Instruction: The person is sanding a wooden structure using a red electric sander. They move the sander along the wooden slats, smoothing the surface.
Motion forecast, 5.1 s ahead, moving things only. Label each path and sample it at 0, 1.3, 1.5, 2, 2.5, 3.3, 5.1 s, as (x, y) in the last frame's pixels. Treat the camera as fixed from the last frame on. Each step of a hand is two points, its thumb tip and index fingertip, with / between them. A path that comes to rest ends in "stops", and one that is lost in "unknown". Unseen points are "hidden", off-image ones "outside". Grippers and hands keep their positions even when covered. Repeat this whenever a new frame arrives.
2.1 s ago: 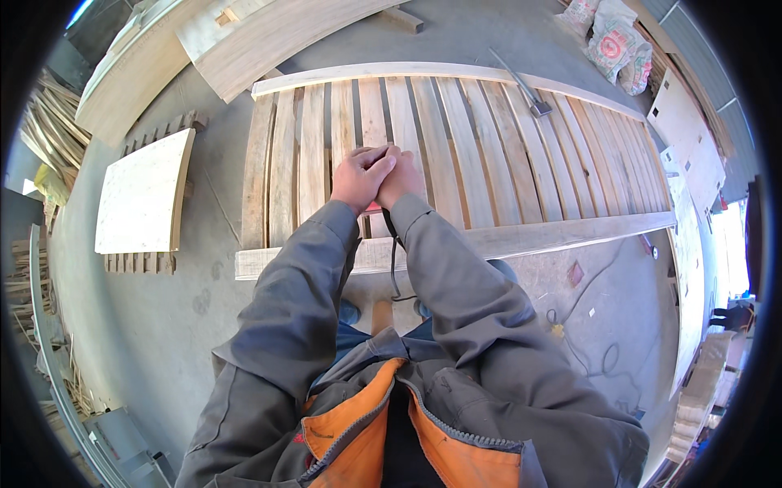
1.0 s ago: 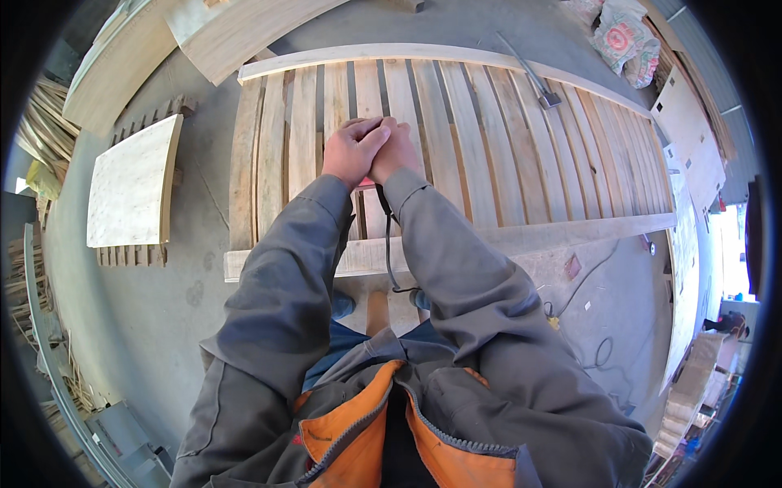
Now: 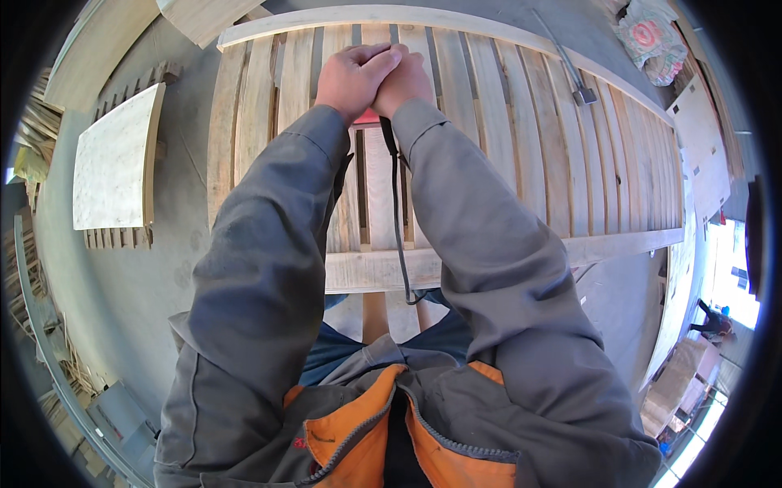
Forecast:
red electric sander: (370, 102) (381, 60) (376, 78) (380, 128) (379, 181) (393, 211) (372, 50)
left hand: (393, 55)/(383, 50) (404, 10)/(397, 15) (398, 30)/(391, 32) (403, 83)/(395, 73) (400, 142)/(395, 123) (390, 192)/(398, 164) (367, 10)/(381, 4)
right hand: (368, 73)/(392, 58) (377, 40)/(391, 22) (373, 50)/(394, 32) (381, 97)/(400, 81) (376, 147)/(396, 131) (379, 195)/(405, 153) (374, 17)/(387, 1)

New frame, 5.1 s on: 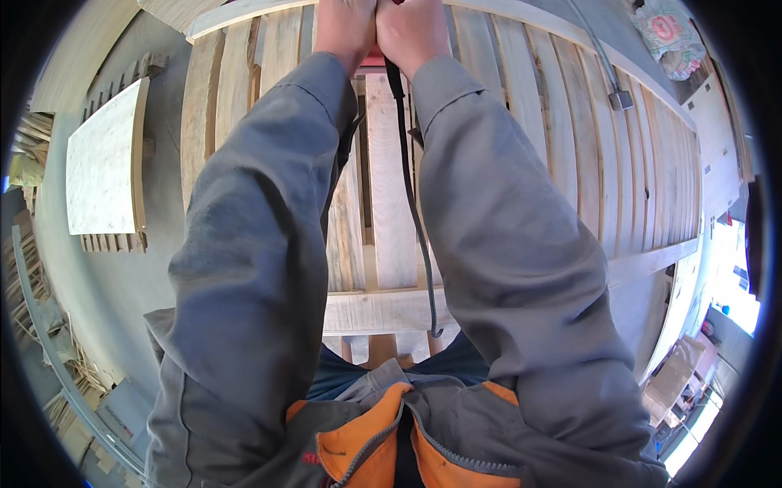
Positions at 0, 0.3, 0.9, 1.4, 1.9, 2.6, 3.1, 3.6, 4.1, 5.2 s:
red electric sander: (375, 34) (381, 16) (388, 79) (393, 154) (397, 214) (393, 141) (392, 85) (388, 39) (376, 48) (400, 111)
left hand: outside outside (371, 51)/(392, 32) (372, 135)/(395, 107) (378, 200)/(397, 166) (367, 127)/(389, 100) (367, 65)/(391, 45) (365, 19)/(388, 4) outside (376, 92)/(397, 67)
right hand: outside outside (376, 65)/(397, 33) (382, 148)/(405, 102) (382, 211)/(410, 167) (377, 139)/(405, 93) (375, 79)/(399, 43) (370, 28)/(390, 4) outside (384, 105)/(406, 63)

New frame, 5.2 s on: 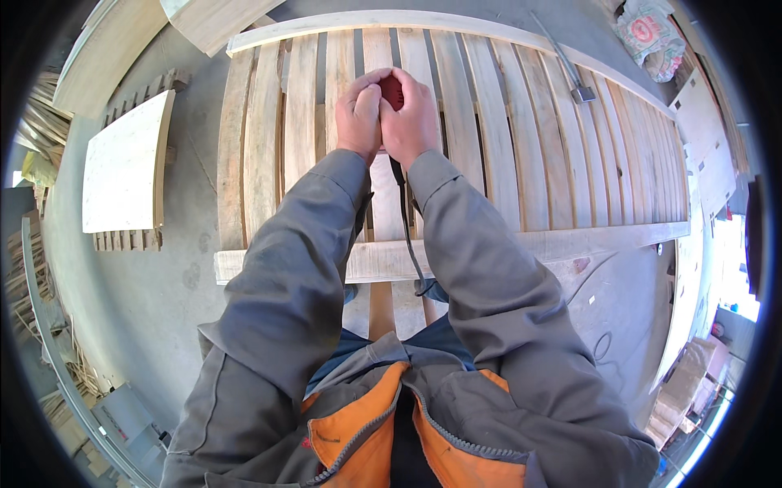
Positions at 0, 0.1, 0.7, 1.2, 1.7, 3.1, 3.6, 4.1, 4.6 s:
red electric sander: (390, 102) (391, 111) (395, 162) (395, 181) (386, 115) (375, 48) (382, 33) (386, 83) (387, 139)
left hand: (372, 88)/(387, 73) (373, 97)/(389, 82) (378, 149)/(393, 131) (373, 174)/(388, 153) (365, 103)/(383, 88) (362, 18)/(377, 11) (368, 19)/(386, 12) (368, 71)/(382, 59) (368, 128)/(383, 111)
right hand: (378, 98)/(393, 70) (380, 108)/(396, 79) (384, 158)/(400, 124) (383, 184)/(401, 148) (371, 112)/(387, 83) (371, 23)/(384, 7) (371, 27)/(386, 12) (375, 81)/(391, 54) (376, 139)/(392, 106)

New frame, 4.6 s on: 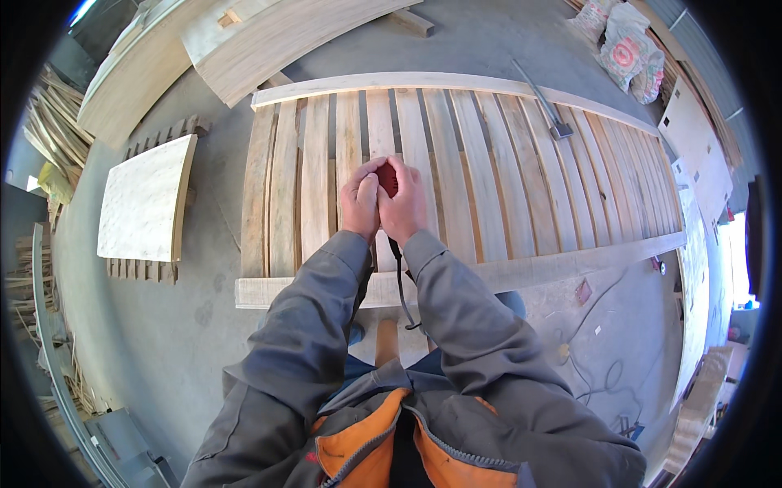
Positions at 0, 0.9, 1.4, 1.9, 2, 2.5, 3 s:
red electric sander: (386, 185) (389, 231) (384, 193) (382, 152) (384, 144) (383, 110) (382, 93)
left hand: (370, 176)/(382, 162) (373, 223)/(385, 206) (367, 184)/(379, 170) (367, 142)/(377, 131) (368, 134)/(378, 123) (367, 99)/(378, 90) (368, 79)/(379, 71)
right hand: (377, 185)/(390, 158) (379, 232)/(394, 202) (374, 194)/(389, 166) (373, 152)/(387, 126) (374, 145)/(387, 119) (372, 108)/(384, 89) (372, 86)/(385, 72)

